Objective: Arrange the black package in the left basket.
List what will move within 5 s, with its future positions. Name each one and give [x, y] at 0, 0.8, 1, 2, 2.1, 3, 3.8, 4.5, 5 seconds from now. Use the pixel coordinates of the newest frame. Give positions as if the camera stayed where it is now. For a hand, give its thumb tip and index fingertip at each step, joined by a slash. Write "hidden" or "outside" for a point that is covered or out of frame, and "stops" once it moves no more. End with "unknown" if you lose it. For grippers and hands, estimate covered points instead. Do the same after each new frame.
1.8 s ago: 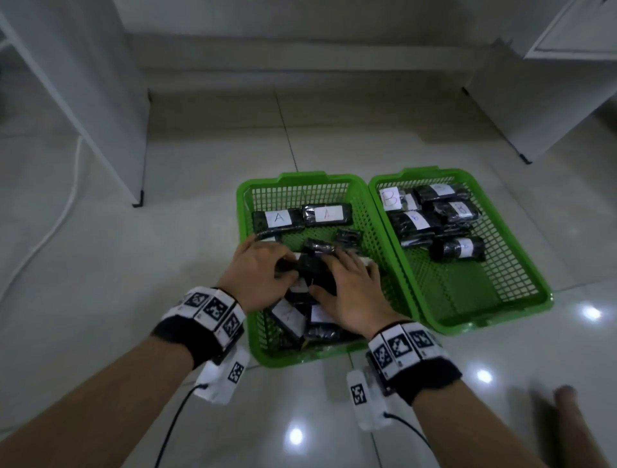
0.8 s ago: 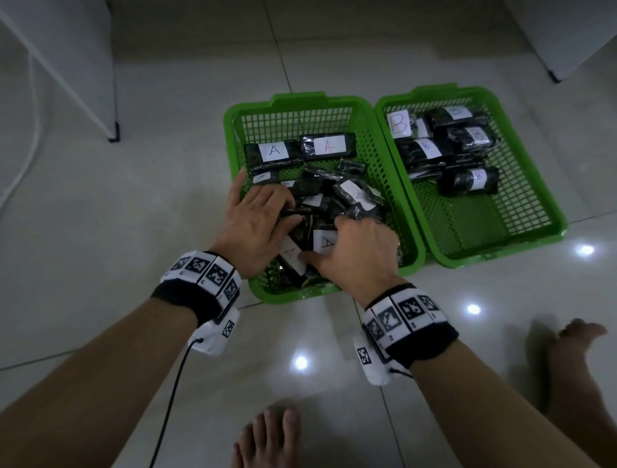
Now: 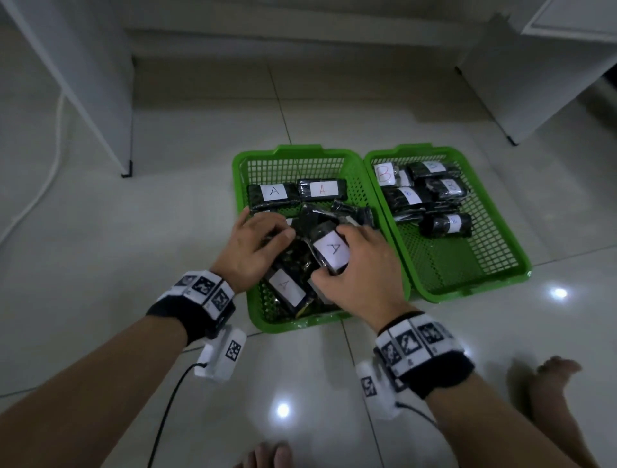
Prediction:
black package with large A label: [331, 248] [316, 166] [311, 182] [277, 177] [278, 182] hidden [290, 179] stops
black package with blue A label: [378, 254] [378, 254] [378, 254] [378, 254] [378, 254] [378, 254] [378, 254] [378, 254] [365, 247]
flat black package with small blue A label: hidden hidden hidden hidden hidden hidden hidden [338, 201] [289, 224]
left hand: [289, 232]/[289, 237] [303, 149]/[303, 139] [292, 190]/[296, 161] [269, 193]/[264, 162] [271, 200]/[263, 170] [316, 158]/[306, 172] [285, 206]/[289, 203] [350, 217]/[340, 218] [282, 228]/[279, 221]
right hand: [318, 271]/[335, 243] [331, 195]/[327, 148] [325, 208]/[319, 162] [323, 203]/[320, 204] [318, 215]/[315, 210] [317, 191]/[319, 167] [347, 218]/[344, 215] [358, 198]/[352, 195] [355, 269]/[353, 243]

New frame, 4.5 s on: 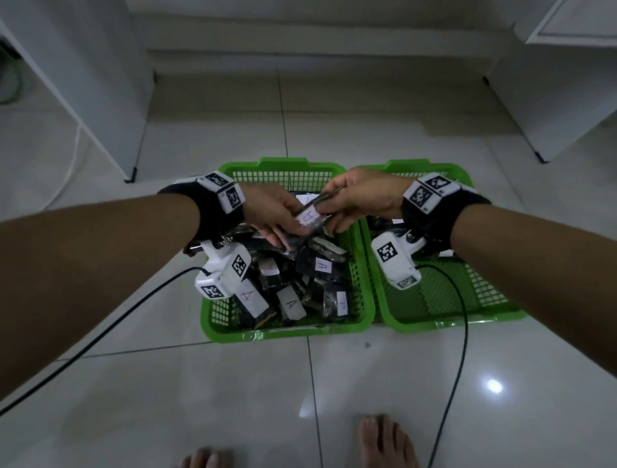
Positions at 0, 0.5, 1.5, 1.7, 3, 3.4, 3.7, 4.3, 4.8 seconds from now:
black package with blue A label: [321, 265] [314, 265] [308, 178] [299, 190] [295, 196] [305, 199] stops
flat black package with small blue A label: [308, 216] [261, 235] [255, 247] [253, 249] [253, 249] [266, 230] [284, 226] [295, 200] [266, 224]
left hand: [309, 233]/[305, 233] [247, 239]/[247, 232] [305, 231]/[300, 217] [283, 227]/[283, 229] [250, 213]/[260, 195] [257, 238]/[261, 225] [244, 242]/[257, 220] [282, 266]/[281, 235] [303, 294]/[297, 245]
right hand: [322, 214]/[320, 211] [321, 286]/[324, 259] [306, 192]/[321, 187] [297, 199]/[313, 194] [309, 201]/[307, 201] [276, 247]/[281, 237] [304, 220]/[295, 215] [315, 206]/[309, 198] [287, 224]/[280, 216]

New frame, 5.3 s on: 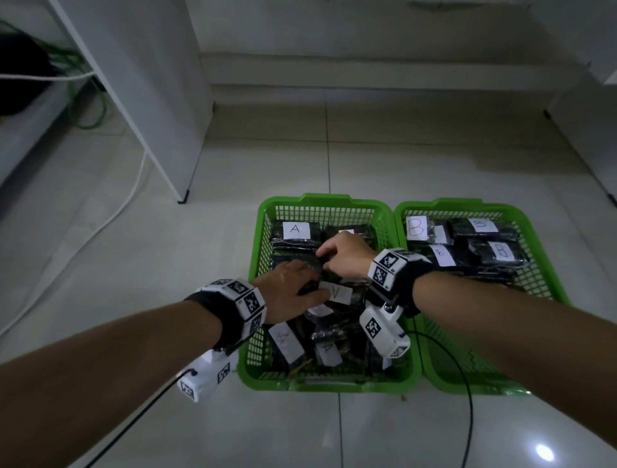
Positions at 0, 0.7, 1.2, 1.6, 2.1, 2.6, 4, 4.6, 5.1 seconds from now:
slim black package with long A label: [335, 292] [335, 292] [340, 301] [357, 270] [343, 240] [343, 243] [302, 262] [275, 301] [245, 254]
left hand: [329, 297]/[318, 283] [330, 299]/[309, 288] [311, 277]/[311, 285] [323, 297]/[327, 267] [331, 248]/[330, 249] [321, 233]/[319, 233] [289, 248]/[287, 259] [276, 264]/[264, 275] [240, 230]/[243, 238]
right hand: [327, 267]/[318, 256] [331, 276]/[324, 269] [351, 305]/[352, 290] [368, 266]/[362, 254] [333, 243]/[337, 233] [345, 254]/[339, 234] [332, 307]/[334, 297] [314, 328]/[309, 334] [280, 358]/[292, 322]

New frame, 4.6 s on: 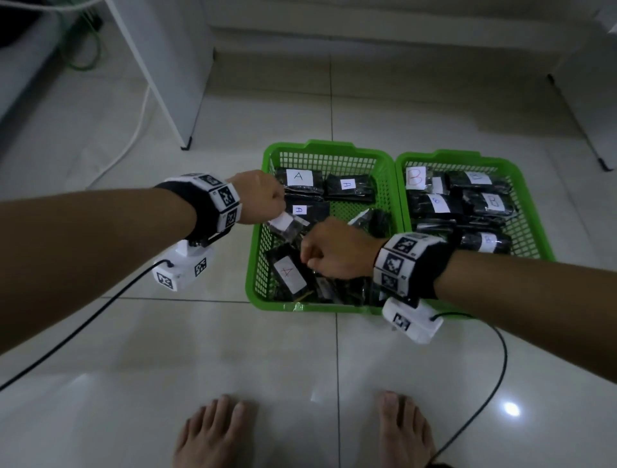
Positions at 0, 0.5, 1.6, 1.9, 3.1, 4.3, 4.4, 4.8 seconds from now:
slim black package with long A label: [285, 224] [260, 184] hidden hidden hidden hidden hidden hidden
black package with red A and yellow band: [289, 274] [285, 272] [347, 189] [315, 183] [315, 179] [309, 230] [308, 226] [316, 199]
long dark package with small black A label: hidden hidden hidden hidden [371, 258] [373, 209] [378, 199] [392, 194]
left hand: [283, 201]/[271, 211] [249, 166]/[250, 177] [332, 203]/[343, 175] [302, 197]/[305, 178] [303, 189]/[297, 191] [298, 250]/[291, 235] [296, 242]/[292, 232] [303, 214]/[299, 206]
right hand: [317, 260]/[313, 266] [285, 287]/[296, 257] [361, 188]/[358, 177] [372, 232]/[349, 218] [371, 240]/[354, 223] [375, 176]/[384, 180] [381, 162]/[388, 174] [366, 166]/[369, 171]

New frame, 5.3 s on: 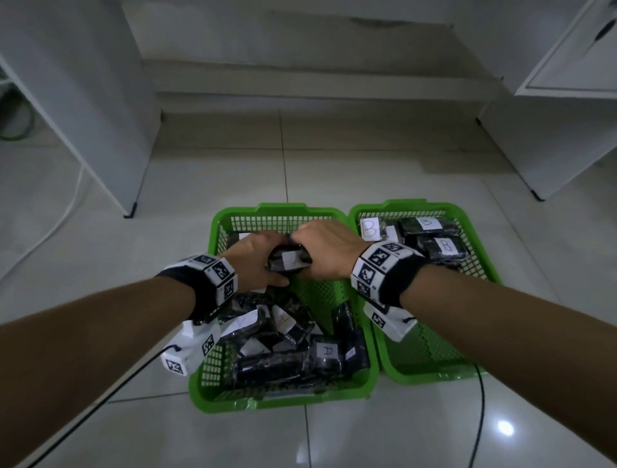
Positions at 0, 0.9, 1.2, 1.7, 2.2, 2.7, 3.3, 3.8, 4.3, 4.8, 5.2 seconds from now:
black package with red A and yellow band: [290, 259] [297, 271] [308, 273] stops
long dark package with small black A label: hidden hidden [332, 263] [320, 260] [322, 254] [314, 227] [300, 231] [299, 236] [303, 237] stops
flat black package with bold blue A label: [326, 353] [326, 353] [326, 353] [326, 353] [326, 353] [326, 353] [326, 353] [326, 353] [326, 353] [326, 353] [306, 319]
left hand: [286, 284]/[291, 246] [248, 274]/[253, 244] [259, 272]/[263, 268] [275, 311]/[278, 300] [309, 334]/[313, 315] [252, 247]/[256, 248] [237, 271]/[240, 257] [239, 272]/[241, 259] [245, 292]/[251, 295] [269, 328]/[241, 331] [273, 334]/[252, 337]
right hand: [299, 272]/[301, 257] [308, 267]/[303, 262] [297, 254]/[306, 244] [304, 258]/[306, 238] [319, 253]/[317, 237] [305, 229]/[306, 226] [320, 239]/[307, 233] [320, 239]/[311, 230] [300, 290]/[287, 283] [288, 338]/[305, 318] [282, 392]/[283, 359]

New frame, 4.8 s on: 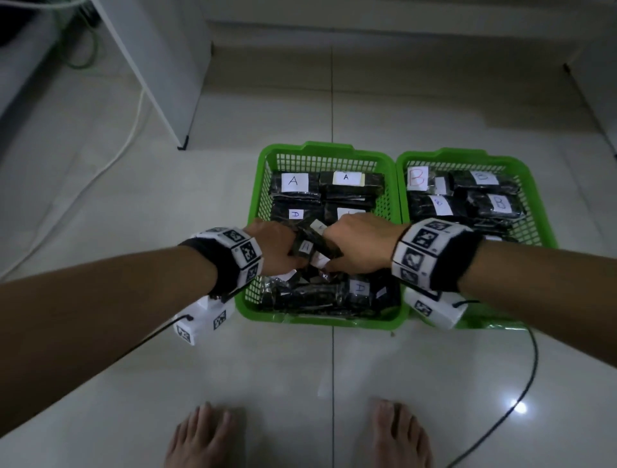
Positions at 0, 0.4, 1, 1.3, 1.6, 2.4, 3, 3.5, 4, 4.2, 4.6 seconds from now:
flat black package with bold blue A label: [360, 289] [343, 256] [319, 206] [311, 183] [314, 181] [310, 137] [331, 144] [295, 223] [286, 205] [297, 215] [299, 215]
long glossy black package with A label: [304, 295] [302, 298] [339, 222] [351, 205] [357, 207] [345, 193] [366, 194] [342, 198] [344, 200] [353, 200] [360, 205]
left hand: [308, 259]/[282, 259] [311, 265]/[291, 267] [292, 212]/[301, 206] [287, 201]/[299, 194] [292, 199]/[300, 193] [286, 135]/[296, 139] [309, 141]/[320, 146] [271, 214]/[279, 207] [263, 200]/[276, 195] [282, 199]/[294, 197] [287, 221]/[290, 207]
right hand: [325, 271]/[342, 255] [314, 316]/[318, 290] [326, 240]/[335, 220] [357, 220]/[363, 197] [361, 225]/[367, 201] [347, 210]/[355, 181] [371, 215]/[379, 192] [347, 219]/[353, 194] [355, 221]/[353, 195] [365, 223]/[362, 195] [367, 228]/[371, 202]

